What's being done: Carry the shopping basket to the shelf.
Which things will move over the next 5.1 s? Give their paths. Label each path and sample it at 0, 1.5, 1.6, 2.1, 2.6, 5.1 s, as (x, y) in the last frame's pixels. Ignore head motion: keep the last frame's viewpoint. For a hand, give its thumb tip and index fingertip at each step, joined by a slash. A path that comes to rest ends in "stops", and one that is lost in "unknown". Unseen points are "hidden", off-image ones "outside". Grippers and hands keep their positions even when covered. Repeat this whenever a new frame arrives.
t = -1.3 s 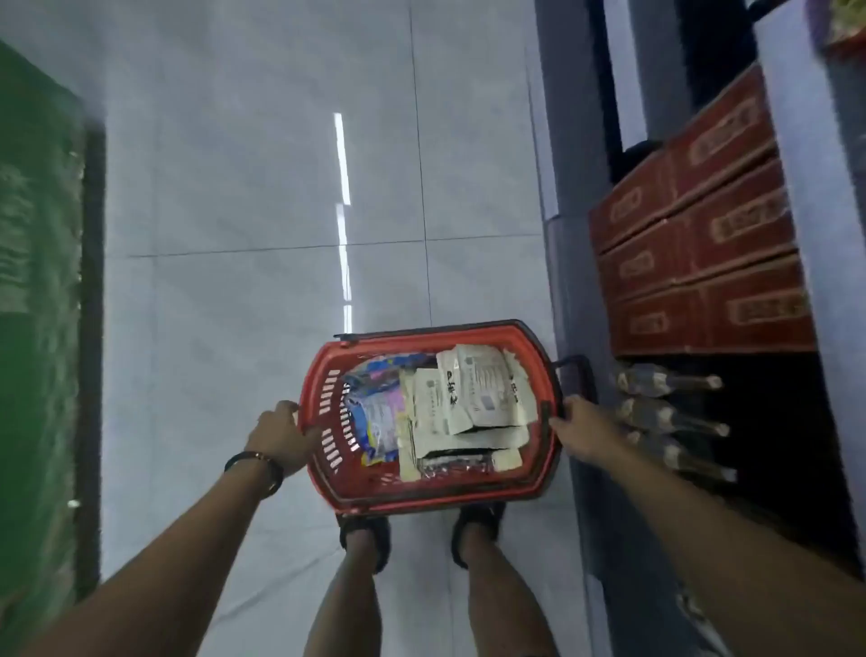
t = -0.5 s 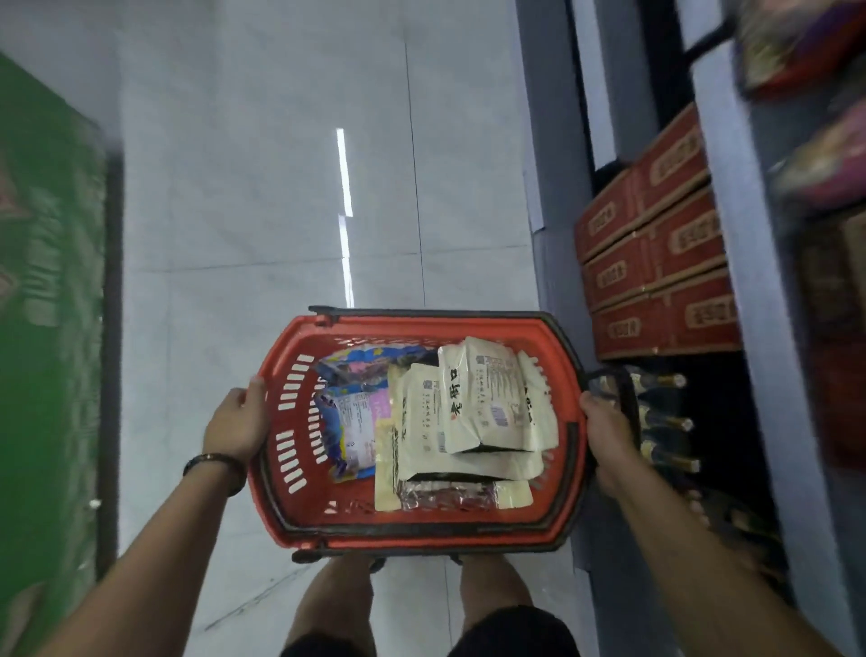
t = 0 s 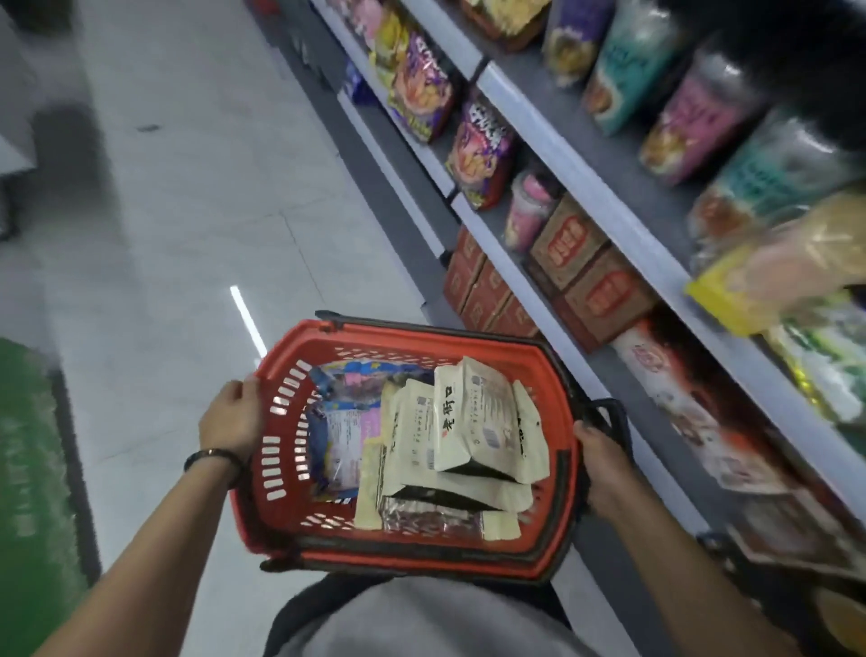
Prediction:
red shopping basket: (410, 450) outside hidden hidden hidden outside
left hand: (247, 372)/(259, 399) outside unknown

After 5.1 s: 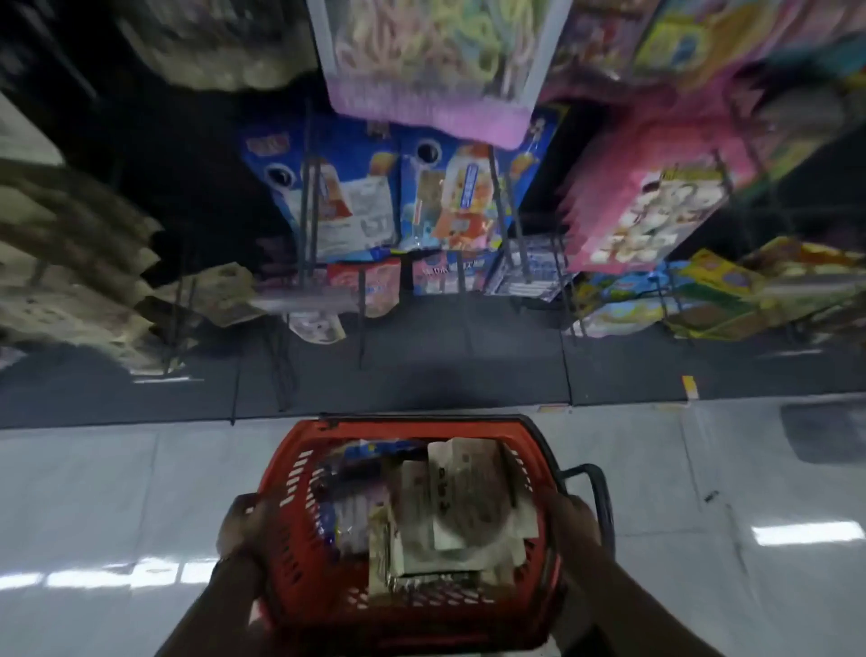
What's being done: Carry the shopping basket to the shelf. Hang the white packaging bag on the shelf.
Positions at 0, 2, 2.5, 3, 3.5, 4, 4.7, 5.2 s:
red shopping basket: (410, 531) (432, 526) stops
white sunflower seed bag: (474, 490) (482, 473) (467, 477) (468, 466) (482, 481) (446, 444) (256, 444) (54, 359)
left hand: (270, 491)/(268, 509) (471, 492)/(471, 450) (441, 515)/(433, 475) (455, 561)/(436, 522) (383, 528)/(393, 506) (302, 479)/(291, 417) (21, 505)/(122, 533) outside
right hand: (534, 491)/(535, 511) (493, 509)/(498, 503) (500, 497)/(494, 505) (522, 498)/(510, 487) (592, 513)/(555, 510) (592, 465)/(544, 461) unknown

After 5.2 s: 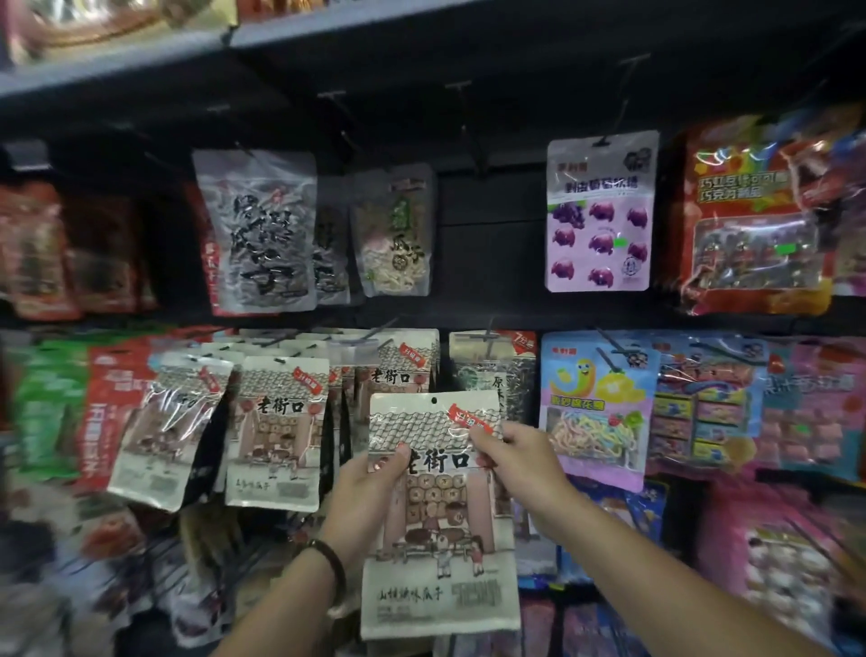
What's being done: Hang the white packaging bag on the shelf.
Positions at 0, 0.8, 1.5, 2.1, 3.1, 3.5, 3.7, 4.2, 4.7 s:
white sunflower seed bag: (438, 512) (381, 438) (386, 434) (389, 425) (359, 413) stops
left hand: (409, 437)/(389, 440) (326, 372)/(301, 374) (382, 403)/(362, 376) (397, 406)/(349, 367) outside outside outside outside outside
right hand: (477, 428)/(485, 459) (387, 372)/(395, 392) (395, 367)/(402, 396) (400, 378)/(409, 389) outside outside outside outside outside

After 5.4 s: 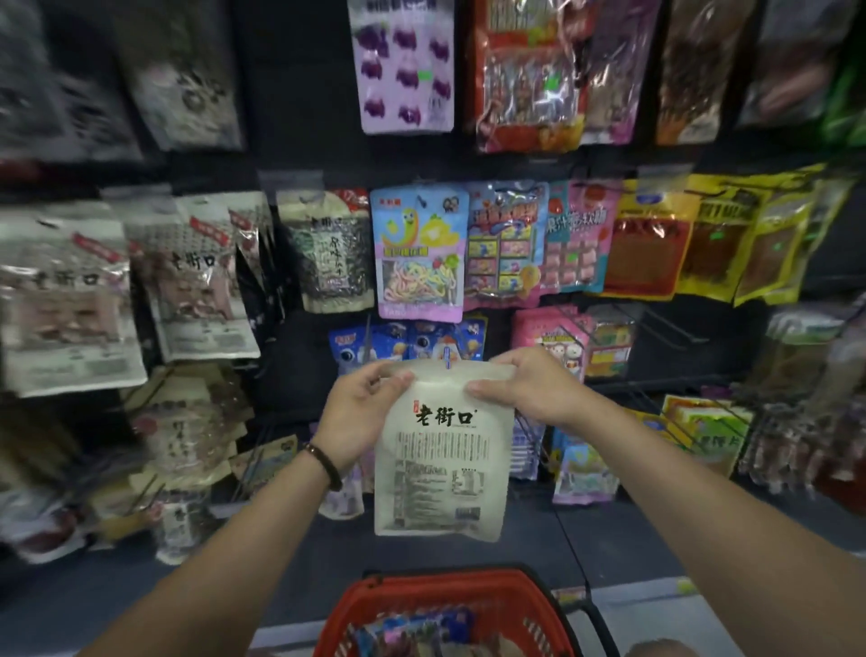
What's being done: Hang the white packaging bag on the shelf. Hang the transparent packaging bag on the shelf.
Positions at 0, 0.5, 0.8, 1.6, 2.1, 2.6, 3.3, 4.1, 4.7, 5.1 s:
white sunflower seed bag: (444, 450) (429, 384) (403, 391) (243, 343) (205, 306) (211, 311) (188, 300) stops
left hand: (408, 376)/(412, 379) (451, 378)/(413, 338) (362, 310)/(371, 313) (151, 241)/(122, 254) (108, 216)/(85, 225) (126, 217)/(106, 232) (297, 409)/(300, 407) outside outside/(436, 647) (441, 655)/outside
right hand: (467, 389)/(475, 391) (397, 311)/(415, 322) (386, 239)/(382, 262) (229, 242)/(241, 260) (179, 211)/(196, 230) (189, 217)/(212, 238) (320, 385)/(323, 388) outside/(506, 652) (484, 656)/outside (493, 633)/(501, 655)

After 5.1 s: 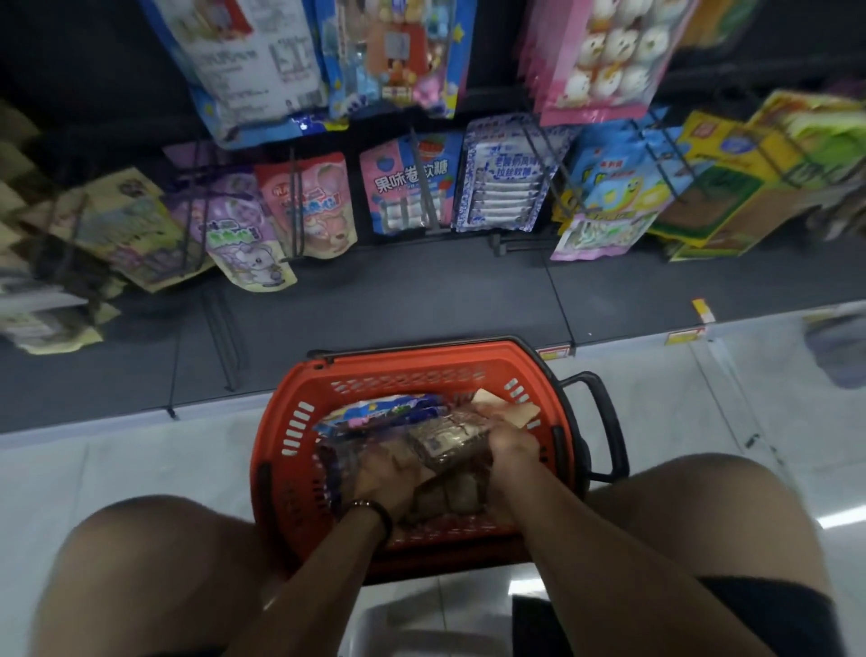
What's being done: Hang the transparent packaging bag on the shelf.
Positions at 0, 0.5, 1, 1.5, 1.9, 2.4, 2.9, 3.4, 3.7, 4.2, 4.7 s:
transparent sunflower seed bag with cream edges: (453, 436) (457, 417) (397, 118) outside outside outside outside outside outside outside outside
left hand: (408, 452)/(405, 463) (426, 452)/(393, 425) (355, 209)/(296, 85) unknown
right hand: (472, 418)/(479, 434) (500, 380)/(496, 372) outside unknown

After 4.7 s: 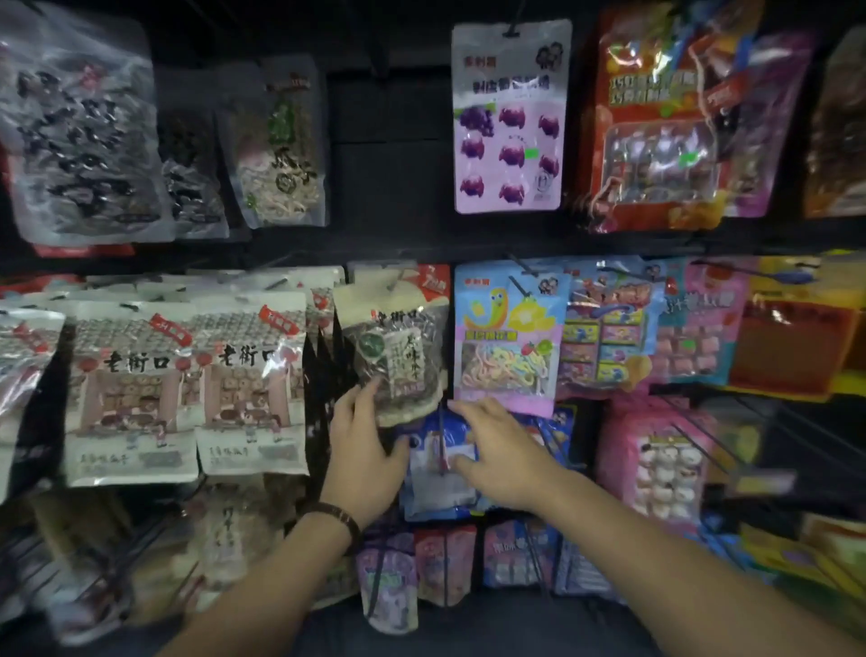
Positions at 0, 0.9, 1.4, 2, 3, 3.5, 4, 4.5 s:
transparent sunflower seed bag with cream edges: hidden outside outside outside outside outside (569, 565) (511, 589)
left hand: (404, 436)/(380, 377) outside outside outside outside outside (608, 656)/(578, 549) (506, 575)/(426, 464)
right hand: (448, 454)/(450, 393) outside outside outside outside outside (573, 621)/(569, 590) (562, 577)/(566, 448)

